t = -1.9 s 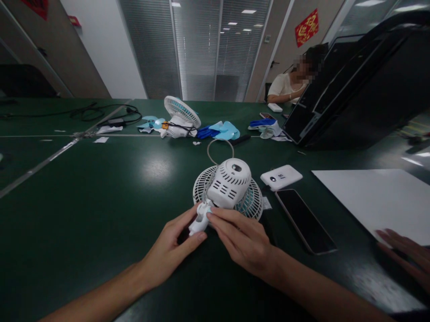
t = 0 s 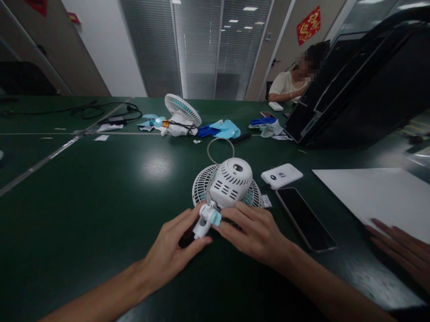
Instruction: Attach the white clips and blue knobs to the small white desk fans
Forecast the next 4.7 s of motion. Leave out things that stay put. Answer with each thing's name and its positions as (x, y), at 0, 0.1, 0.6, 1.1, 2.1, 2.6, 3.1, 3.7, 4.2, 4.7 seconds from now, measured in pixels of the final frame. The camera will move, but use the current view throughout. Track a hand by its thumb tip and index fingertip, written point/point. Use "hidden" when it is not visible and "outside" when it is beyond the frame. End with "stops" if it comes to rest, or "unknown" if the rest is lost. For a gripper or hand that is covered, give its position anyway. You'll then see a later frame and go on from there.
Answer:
right hand: (224, 224)/(221, 224) (221, 230)/(215, 226) (228, 225)/(222, 219) (224, 223)/(223, 223) (224, 226)/(225, 223) (223, 226)/(224, 223) (231, 224)/(225, 220) (234, 227)/(223, 225) (224, 221)/(227, 225) (236, 226)/(224, 223)

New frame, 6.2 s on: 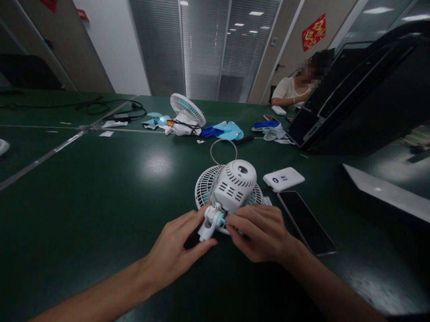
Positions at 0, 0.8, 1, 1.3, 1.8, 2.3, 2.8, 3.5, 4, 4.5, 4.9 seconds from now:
right hand: (233, 228)/(228, 225) (238, 223)/(230, 219) (227, 225)/(230, 223) (236, 229)/(227, 224) (234, 231)/(225, 227) (230, 222)/(230, 223) (235, 222)/(227, 220) (227, 224)/(228, 224) (237, 225)/(226, 224) (226, 222)/(227, 223) (238, 225)/(226, 223)

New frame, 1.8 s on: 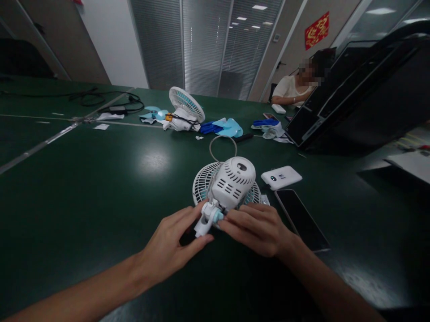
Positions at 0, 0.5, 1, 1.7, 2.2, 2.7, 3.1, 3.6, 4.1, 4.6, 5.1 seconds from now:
right hand: (232, 228)/(223, 224) (228, 219)/(227, 220) (233, 220)/(225, 217) (224, 221)/(226, 221) (235, 222)/(223, 221) (224, 219)/(225, 220) (236, 223)/(224, 220) (225, 220)/(224, 218) (233, 219)/(226, 217) (229, 223)/(225, 221) (226, 223)/(225, 220)

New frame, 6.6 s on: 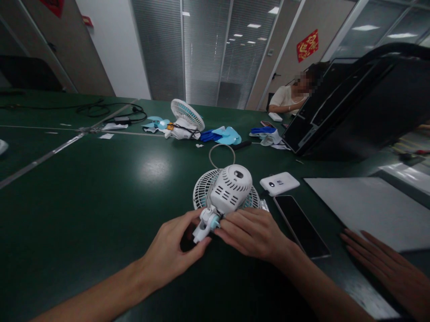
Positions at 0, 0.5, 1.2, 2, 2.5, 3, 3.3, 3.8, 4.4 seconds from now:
small white desk fan: (228, 192) (228, 193) (229, 192) (107, 140) (112, 138) (117, 139) (136, 142) (154, 148) (227, 194)
white plastic clip: (203, 228) (204, 228) (194, 207) (76, 148) (82, 145) (91, 148) (112, 151) (130, 156) (196, 206)
light blue knob: (214, 223) (215, 222) (199, 207) (78, 148) (83, 162) (87, 176) (107, 179) (132, 176) hidden
left hand: (205, 240)/(209, 213) (206, 241)/(210, 212) (199, 211)/(209, 204) (87, 151)/(71, 144) unknown
right hand: (224, 232)/(224, 228) (225, 229)/(223, 226) (225, 227)/(221, 225) (229, 209)/(219, 203) (226, 209)/(218, 208) (223, 210)/(215, 208) (223, 212)/(214, 209) (221, 211)/(213, 211) (201, 266)/(192, 259)

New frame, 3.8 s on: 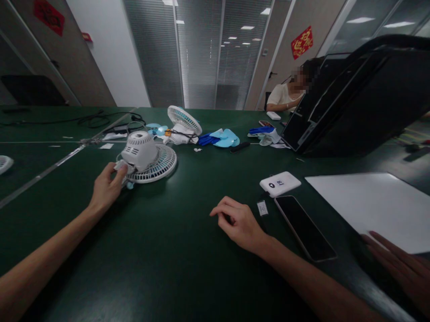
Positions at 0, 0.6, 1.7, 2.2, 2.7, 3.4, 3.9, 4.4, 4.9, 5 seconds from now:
small white desk fan: (146, 157) (223, 199) stops
white plastic clip: (121, 168) (190, 214) (178, 228) (189, 220) (191, 222) (188, 223) (192, 224) (194, 226) (195, 228) (195, 229)
light blue knob: (130, 185) hidden (216, 233) hidden hidden hidden (215, 226) (206, 223) (207, 227) (207, 229)
left hand: (129, 168)/(127, 172) (200, 213)/(203, 209) (188, 232)/(189, 213) (195, 225)/(200, 214) (196, 230)/(201, 217) (196, 229)/(201, 216) (197, 231)/(203, 218) (199, 236)/(203, 218) stops
right hand: (220, 216)/(212, 216) (200, 275)/(191, 267) (220, 239)/(211, 228) (221, 235)/(208, 224) (224, 234)/(211, 223) (225, 235)/(211, 227) (221, 238)/(208, 228) (219, 235)/(207, 230) stops

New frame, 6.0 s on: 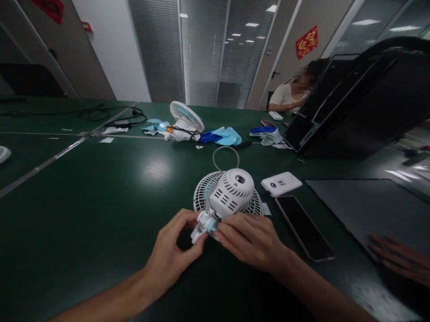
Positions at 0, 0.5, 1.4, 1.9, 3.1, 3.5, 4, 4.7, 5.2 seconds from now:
light blue knob: (212, 227) (211, 226) (211, 227) (209, 222) stops
right hand: (221, 232)/(222, 231) (224, 236)/(215, 230) (225, 235)/(217, 230) (216, 229)/(216, 232) (217, 229)/(214, 227) (226, 239)/(212, 230) (215, 231)/(213, 230) (224, 235)/(213, 228) (220, 232)/(212, 227)

